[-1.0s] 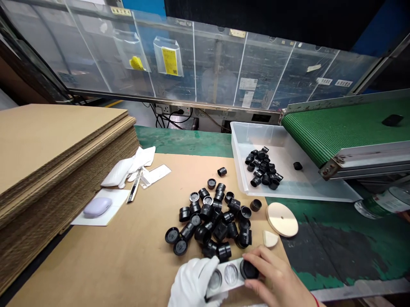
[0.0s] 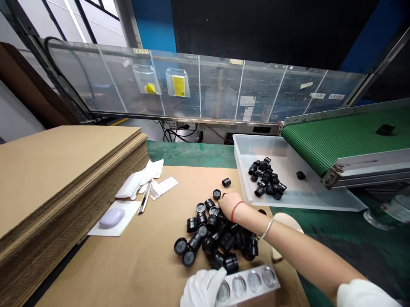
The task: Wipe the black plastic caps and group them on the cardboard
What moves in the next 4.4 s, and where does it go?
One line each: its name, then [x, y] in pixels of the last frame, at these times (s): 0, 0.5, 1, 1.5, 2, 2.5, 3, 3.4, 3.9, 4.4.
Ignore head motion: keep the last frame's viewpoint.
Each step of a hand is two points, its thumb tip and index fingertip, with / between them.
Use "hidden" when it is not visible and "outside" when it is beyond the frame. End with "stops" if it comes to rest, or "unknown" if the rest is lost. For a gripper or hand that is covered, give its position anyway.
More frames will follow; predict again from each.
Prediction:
black plastic cap: [231, 214] [224, 195] stops
black plastic cap: hidden [262, 257] [263, 278] [265, 280] [257, 282] [257, 281] [244, 287] [243, 288] [225, 294] [238, 249]
right hand: [215, 209]/[216, 203] [262, 265]/[251, 245] [269, 295]/[259, 268] [272, 279]/[256, 259] [265, 294]/[248, 271] [261, 297]/[249, 272] [248, 305]/[236, 276] [246, 306]/[235, 286] outside/[217, 288] [233, 265]/[222, 244]

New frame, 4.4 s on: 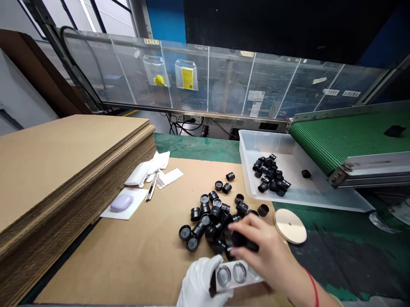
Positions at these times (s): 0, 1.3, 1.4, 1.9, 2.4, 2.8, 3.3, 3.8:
black plastic cap: [240, 239] [226, 202] stops
black plastic cap: hidden [243, 275] [243, 275] [242, 272] [242, 272] [224, 282] [226, 278] [270, 264]
right hand: [234, 252]/[225, 232] [244, 284]/[234, 269] [244, 287]/[234, 268] [245, 279]/[236, 265] [244, 280]/[235, 266] [229, 289]/[220, 270] [228, 288]/[218, 270] [269, 272]/[265, 252]

